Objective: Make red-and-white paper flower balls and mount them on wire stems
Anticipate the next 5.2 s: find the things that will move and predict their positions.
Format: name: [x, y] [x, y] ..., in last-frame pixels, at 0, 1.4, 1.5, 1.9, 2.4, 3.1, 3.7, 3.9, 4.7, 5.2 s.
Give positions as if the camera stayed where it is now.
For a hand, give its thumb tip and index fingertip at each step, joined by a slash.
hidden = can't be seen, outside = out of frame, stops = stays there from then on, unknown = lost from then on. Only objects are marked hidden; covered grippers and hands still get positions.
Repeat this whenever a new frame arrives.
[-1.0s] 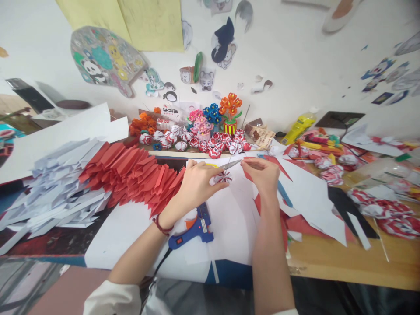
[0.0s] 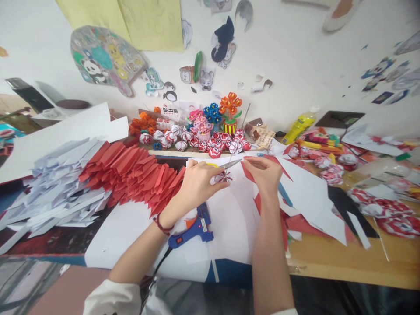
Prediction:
right hand: [245, 161]/[247, 158] [248, 160]/[248, 158] [248, 161]/[248, 159] [248, 161]/[248, 161] [247, 162]/[248, 161] [247, 159]/[247, 157] [241, 181]/[244, 183] [241, 184]/[246, 193] [243, 190]/[244, 189] [244, 187]/[246, 196]

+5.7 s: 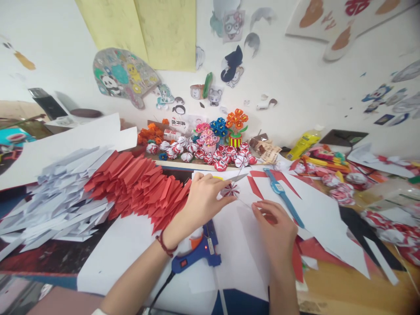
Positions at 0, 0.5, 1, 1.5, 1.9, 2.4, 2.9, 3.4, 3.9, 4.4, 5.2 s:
right hand: [256, 206]/[256, 207] [256, 206]/[260, 213] [258, 207]/[259, 207] [257, 208]/[261, 213] [251, 226]/[257, 232] [255, 259]/[258, 256] [266, 261]/[264, 272] [269, 269]/[265, 278] [255, 221]/[251, 220] [245, 192]/[252, 216] [244, 196]/[245, 191]

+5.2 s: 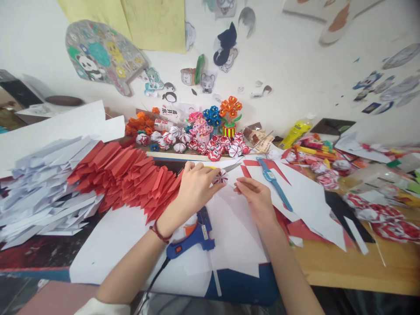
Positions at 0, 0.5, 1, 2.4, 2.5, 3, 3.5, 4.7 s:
right hand: [237, 184]/[238, 179] [234, 185]/[237, 188] [235, 185]/[235, 184] [239, 184]/[241, 176] [238, 184]/[243, 176] [241, 183]/[243, 173] [243, 183]/[244, 171] [239, 185]/[248, 168]

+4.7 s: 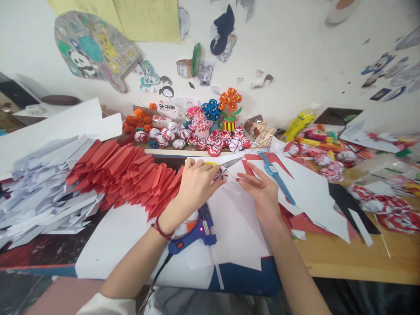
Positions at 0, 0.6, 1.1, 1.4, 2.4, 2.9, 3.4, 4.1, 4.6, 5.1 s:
right hand: [240, 180]/[249, 163] [244, 179]/[245, 167] [247, 174]/[241, 174] [250, 173]/[244, 185] [246, 176]/[241, 186] [243, 182]/[240, 180] [243, 187]/[241, 190] [253, 189]/[256, 203] [257, 185]/[260, 207] [247, 187]/[254, 203]

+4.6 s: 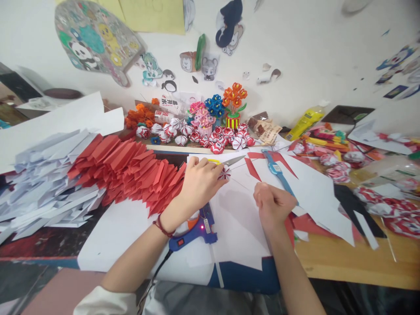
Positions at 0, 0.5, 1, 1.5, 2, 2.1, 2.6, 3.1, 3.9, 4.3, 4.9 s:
red-and-white paper flower ball on a wire stem: [224, 173] [224, 173] [224, 173] [223, 172] [223, 172] [223, 172] [222, 171] [220, 166] [220, 165] [221, 165] [226, 167]
left hand: [227, 179]/[222, 170] [227, 178]/[222, 172] [227, 179]/[222, 171] [227, 177]/[221, 170] [226, 178]/[222, 169] [226, 177]/[222, 169] [226, 176]/[221, 169] [223, 169]/[217, 160] [224, 169]/[218, 160] [224, 169]/[218, 161] [230, 174]/[224, 160]
right hand: [261, 184]/[263, 207] [251, 186]/[258, 203] [255, 184]/[251, 201] [256, 178]/[244, 175] [254, 179]/[246, 191] [251, 179]/[245, 184] [252, 176]/[250, 186] [252, 176]/[245, 182] [246, 180]/[241, 169] [246, 180]/[240, 184] [261, 173]/[235, 180]

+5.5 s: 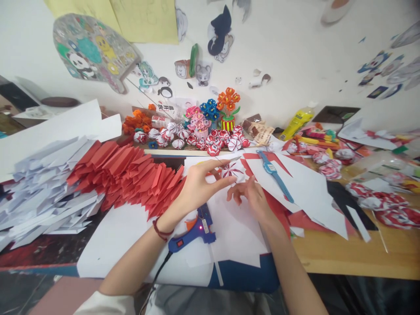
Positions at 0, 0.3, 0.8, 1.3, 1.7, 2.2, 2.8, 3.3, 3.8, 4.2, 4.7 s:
red-and-white paper flower ball on a wire stem: [230, 173] [239, 168] [239, 171] [236, 167] [238, 165] [240, 169] [244, 174] [236, 165] [233, 162] [232, 161] [245, 172]
left hand: [236, 178]/[231, 163] [239, 173]/[234, 157] [241, 177]/[233, 158] [238, 171]/[229, 152] [236, 168]/[225, 146] [239, 173]/[226, 149] [248, 182]/[232, 149] [233, 168]/[221, 144] [230, 165]/[217, 144] [231, 164]/[212, 142] [244, 176]/[229, 151]
right hand: [252, 176]/[227, 194] [254, 177]/[230, 199] [253, 181]/[230, 206] [252, 180]/[224, 192] [248, 183]/[221, 184] [240, 189]/[229, 201] [248, 186]/[240, 206] [248, 186]/[226, 182] [266, 172]/[261, 170] [274, 174]/[265, 175] [263, 194]/[264, 185]

